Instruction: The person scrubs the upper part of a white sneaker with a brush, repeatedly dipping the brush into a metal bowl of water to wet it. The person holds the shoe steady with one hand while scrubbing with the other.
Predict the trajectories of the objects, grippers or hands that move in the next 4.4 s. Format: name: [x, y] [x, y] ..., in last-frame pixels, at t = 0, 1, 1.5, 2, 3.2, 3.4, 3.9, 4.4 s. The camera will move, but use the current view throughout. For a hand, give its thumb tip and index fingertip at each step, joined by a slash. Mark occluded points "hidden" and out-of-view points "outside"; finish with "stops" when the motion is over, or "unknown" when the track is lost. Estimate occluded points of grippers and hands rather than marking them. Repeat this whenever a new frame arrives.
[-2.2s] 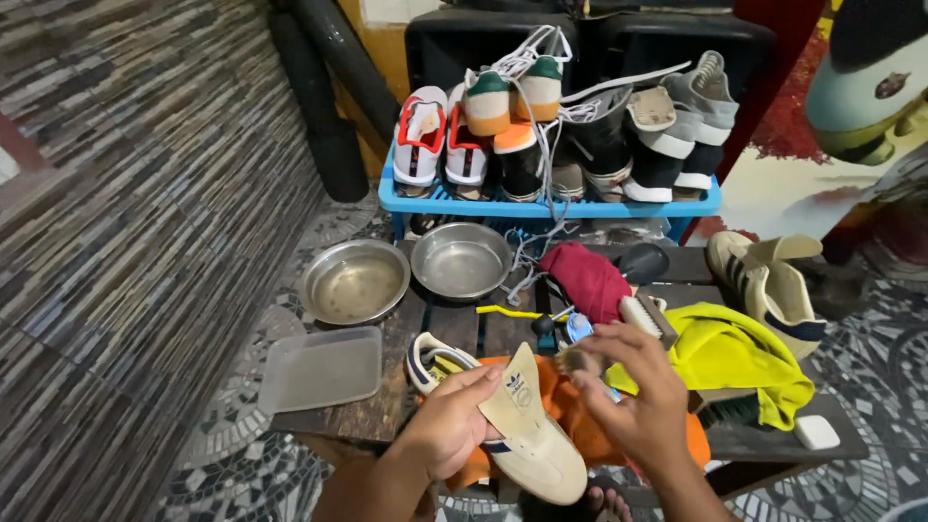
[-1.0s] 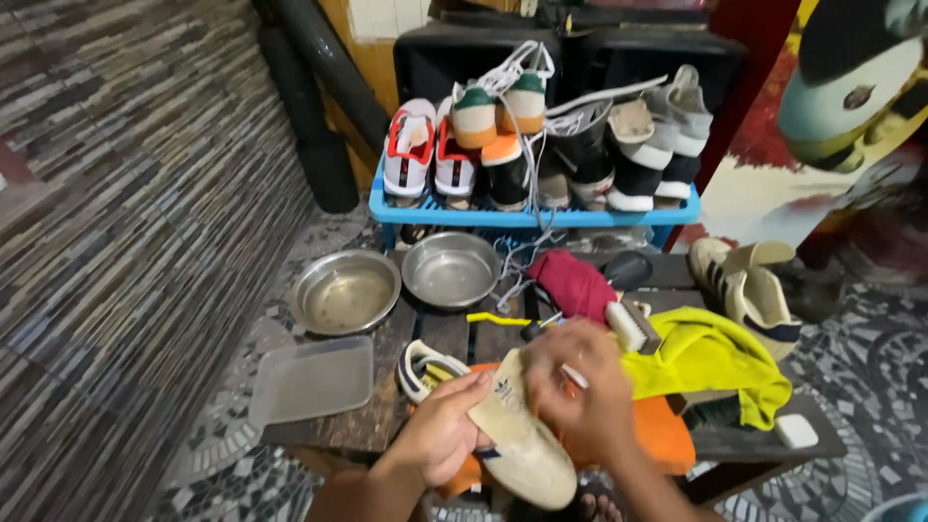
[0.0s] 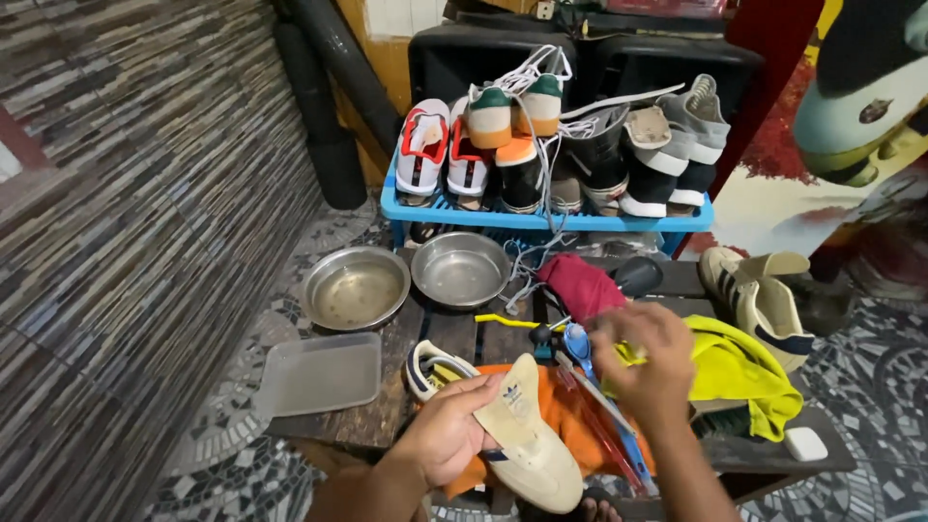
white sneaker with navy stripes: [508, 432] [507, 433] [460, 393] [511, 435] [472, 402] [480, 404] [505, 428] [510, 436]
small wooden scrub brush: [606, 345] [543, 369] [508, 403] [616, 343] [502, 428] [524, 404] [528, 398] [593, 360]
left hand: [498, 384]/[522, 378] [496, 380]/[516, 369] [490, 390]/[509, 377] [495, 383]/[522, 379] [525, 451]/[526, 406] [519, 428]/[528, 393] [518, 420]/[528, 387] [515, 413]/[515, 374]
right hand: [594, 340]/[598, 323] [545, 370]/[553, 353] [502, 429]/[502, 414] [601, 344]/[605, 325] [502, 448]/[502, 420] [518, 416]/[517, 409] [528, 403]/[530, 380] [580, 369]/[589, 344]

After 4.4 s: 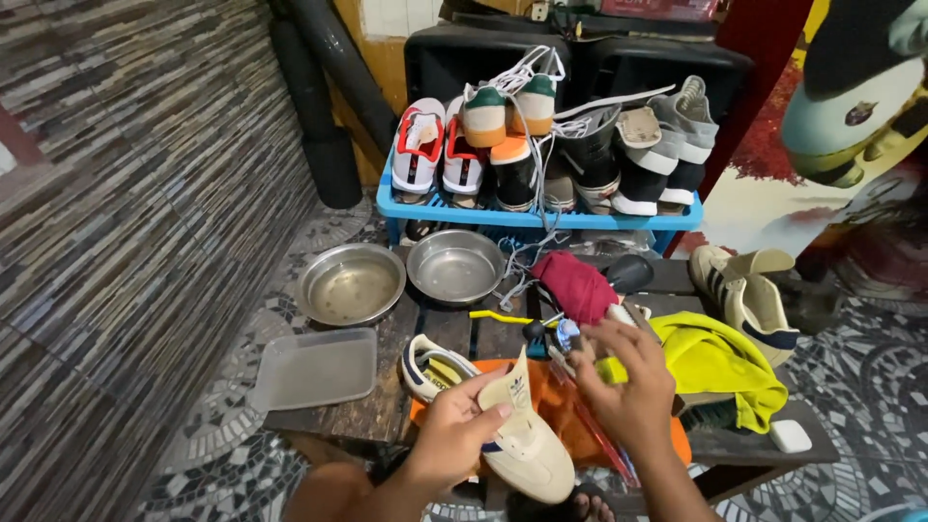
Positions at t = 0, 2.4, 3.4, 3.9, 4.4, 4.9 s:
white sneaker with navy stripes: [503, 425] [501, 422] [490, 405] [504, 423] [504, 423] [498, 413]
small wooden scrub brush: [586, 352] [603, 353] [522, 423] [573, 374] [558, 411] [542, 422]
left hand: [509, 402]/[510, 366] [484, 368]/[500, 382] [492, 374]/[513, 376] [492, 385]/[507, 366] [492, 375]/[509, 381] [487, 379]/[506, 383]
right hand: [573, 360]/[582, 337] [596, 352]/[607, 336] [519, 426]/[516, 418] [572, 390]/[574, 361] [542, 420]/[544, 401] [551, 434]/[548, 420]

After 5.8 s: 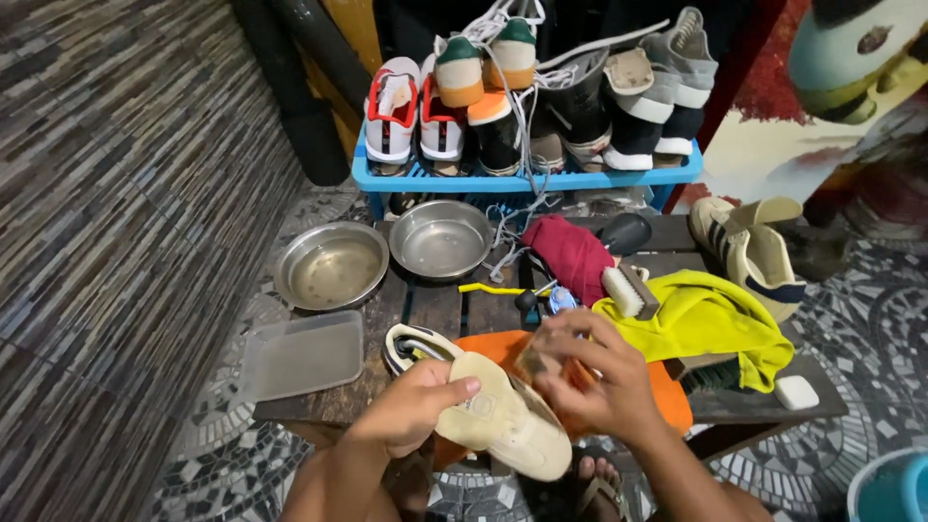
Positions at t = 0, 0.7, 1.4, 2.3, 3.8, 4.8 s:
small wooden scrub brush: [538, 362] [535, 363] [518, 371] [508, 382] [539, 322] [501, 369]
left hand: [480, 383]/[492, 396] [479, 370]/[494, 379] [483, 365]/[497, 373] [491, 377]/[505, 361] [492, 374]/[494, 337] [499, 384]/[512, 350]
right hand: [541, 378]/[540, 355] [527, 377]/[521, 352] [518, 381]/[519, 362] [519, 364]/[523, 356] [527, 331]/[533, 313] [495, 386]/[494, 391]

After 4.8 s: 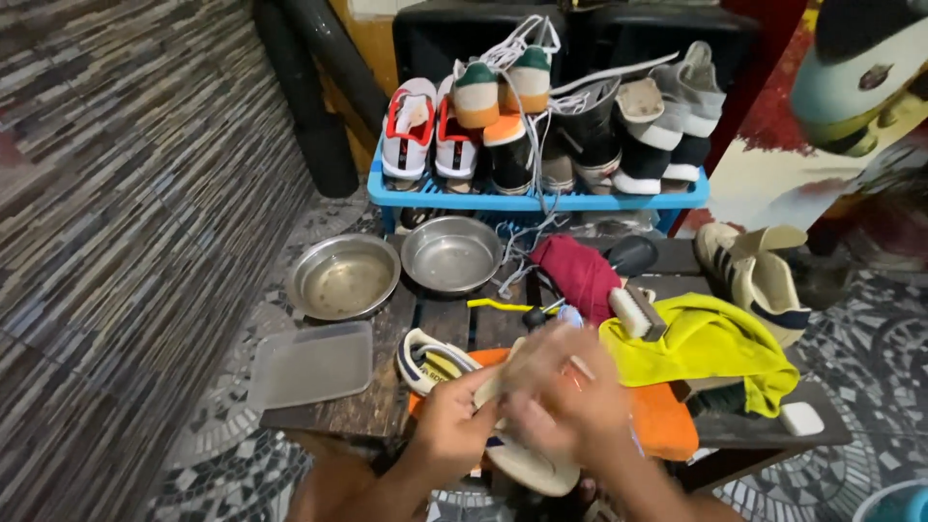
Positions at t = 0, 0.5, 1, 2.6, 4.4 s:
white sneaker with navy stripes: [493, 410] [485, 403] [506, 419] [501, 413] [479, 384]
small wooden scrub brush: [518, 380] [507, 385] [598, 323] [533, 371] [498, 395]
left hand: [509, 397]/[522, 363] [514, 392]/[531, 360] [511, 391]/[521, 370] [517, 396]/[527, 369] [487, 364]/[510, 375]
right hand: [513, 396]/[510, 402] [524, 376]/[513, 386] [588, 330]/[603, 304] [525, 377]/[537, 351] [519, 412]/[531, 385]

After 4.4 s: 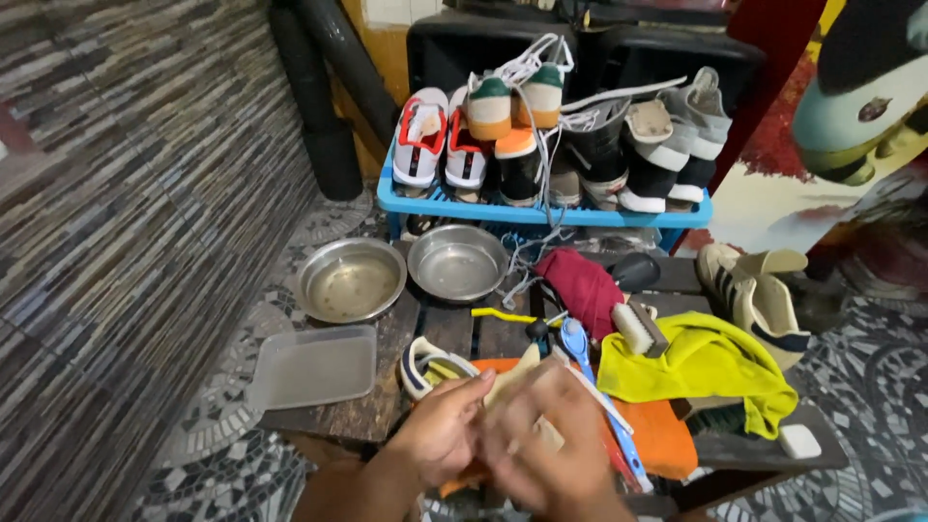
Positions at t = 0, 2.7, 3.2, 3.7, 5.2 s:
white sneaker with navy stripes: [486, 394] [502, 416] [497, 409] [512, 424] [514, 430]
small wooden scrub brush: [508, 406] [544, 405] [516, 430] [583, 389] [573, 369]
right hand: [528, 423]/[540, 397] [551, 384]/[559, 386] [509, 461]/[520, 445] [572, 403]/[589, 378] [593, 351]/[599, 345]

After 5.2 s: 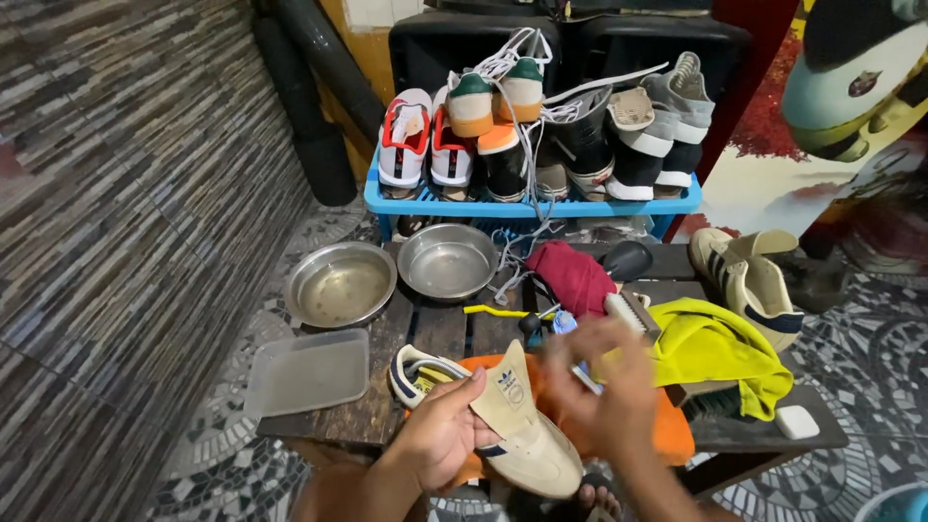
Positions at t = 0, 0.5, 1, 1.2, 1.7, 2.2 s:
white sneaker with navy stripes: [505, 423] [491, 409] [478, 398] [505, 429] [508, 418] [501, 422]
small wooden scrub brush: [558, 360] [522, 379] [505, 390] [643, 326] [704, 383] [686, 386]
left hand: [482, 371]/[513, 377] [483, 366]/[510, 380] [482, 364]/[512, 376] [481, 374]/[510, 379] [484, 369]/[513, 372] [479, 378]/[493, 381]
right hand: [578, 341]/[584, 334] [519, 385]/[523, 389] [515, 386]/[515, 386] [632, 334]/[651, 312] [623, 382]/[655, 389] [567, 307]/[582, 284]

